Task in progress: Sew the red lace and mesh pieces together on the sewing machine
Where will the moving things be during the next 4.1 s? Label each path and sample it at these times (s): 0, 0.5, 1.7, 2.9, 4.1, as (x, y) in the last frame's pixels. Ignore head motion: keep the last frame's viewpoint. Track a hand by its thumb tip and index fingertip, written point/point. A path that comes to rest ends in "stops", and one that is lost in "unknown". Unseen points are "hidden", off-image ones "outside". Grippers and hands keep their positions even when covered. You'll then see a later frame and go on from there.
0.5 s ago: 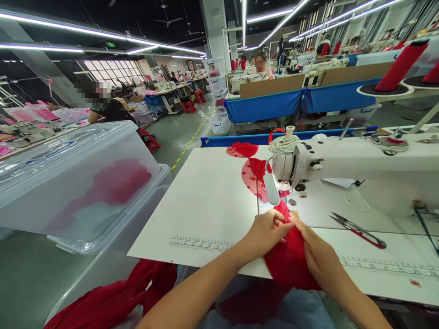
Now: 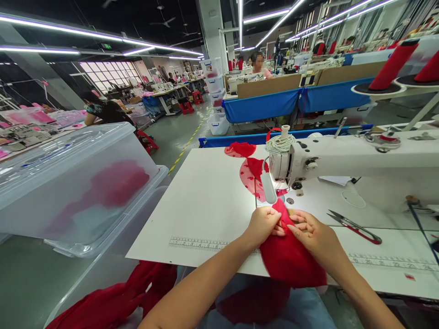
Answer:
red lace and mesh piece: (289, 251) (301, 246) (290, 238) stops
left hand: (287, 214)/(279, 220) (285, 227)/(288, 222) (278, 214)/(277, 212) (272, 211)/(271, 209) (278, 216)/(271, 208)

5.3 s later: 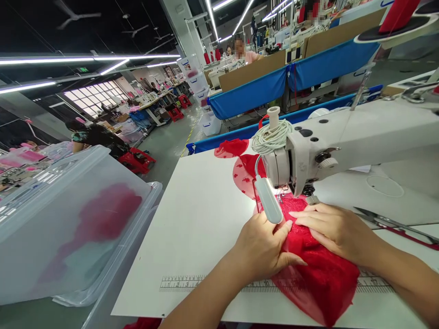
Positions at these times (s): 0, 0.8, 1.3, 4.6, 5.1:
red lace and mesh piece: (312, 260) (310, 252) (313, 251) (303, 224) (303, 224)
left hand: (315, 270)/(286, 225) (301, 249)/(287, 213) (310, 255)/(284, 228) outside outside
right hand: (311, 224)/(296, 226) (310, 212)/(293, 216) (316, 222)/(301, 231) unknown

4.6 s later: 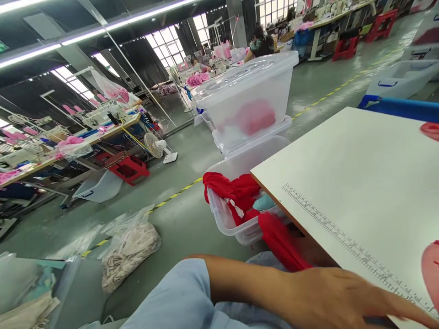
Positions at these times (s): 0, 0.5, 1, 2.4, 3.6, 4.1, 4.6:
red lace and mesh piece: (432, 272) (432, 272) (432, 272) outside outside hidden outside
left hand: (361, 325)/(387, 317) (332, 327)/outside outside outside outside outside outside

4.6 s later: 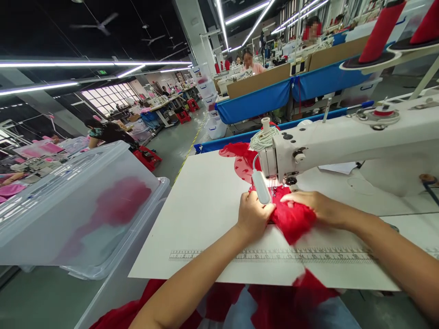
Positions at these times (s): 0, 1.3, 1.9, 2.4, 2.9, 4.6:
red lace and mesh piece: (288, 214) (287, 221) (286, 218) (287, 219) (286, 220) (284, 196)
left hand: (265, 205)/(267, 213) (267, 213)/(277, 206) (267, 210)/(274, 204) (269, 209)/(275, 208) (266, 210)/(276, 207) (267, 202)/(260, 205)

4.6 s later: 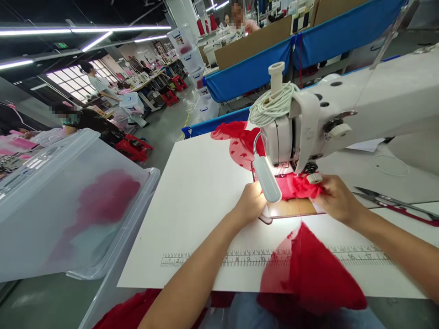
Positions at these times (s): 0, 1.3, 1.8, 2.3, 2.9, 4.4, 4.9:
red lace and mesh piece: (295, 186) (300, 189) (298, 192) (298, 208) stops
left hand: (273, 194)/(265, 200) (290, 196)/(278, 195) (276, 194)/(275, 200) (278, 197)/(282, 202) (280, 217)/(285, 196) (311, 242)/(287, 198) (308, 241)/(285, 196)
right hand: (305, 191)/(315, 200) (308, 184)/(295, 179) (307, 191)/(292, 184) (312, 200)/(304, 209) (310, 199)/(303, 209) (305, 197)/(295, 202) (302, 199)/(295, 202)

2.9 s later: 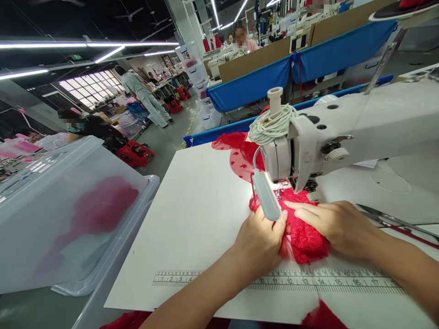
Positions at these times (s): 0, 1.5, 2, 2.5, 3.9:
red lace and mesh piece: (298, 228) (298, 225) (300, 226) (299, 223) (296, 201)
left hand: (280, 234)/(285, 211) (313, 265)/(287, 213) (310, 263)/(285, 212) (302, 252)/(283, 210) (277, 207)/(272, 220)
right hand: (311, 216)/(304, 226) (306, 214)/(295, 218) (303, 215)/(295, 218) (304, 213)/(294, 213) (317, 199)/(310, 204)

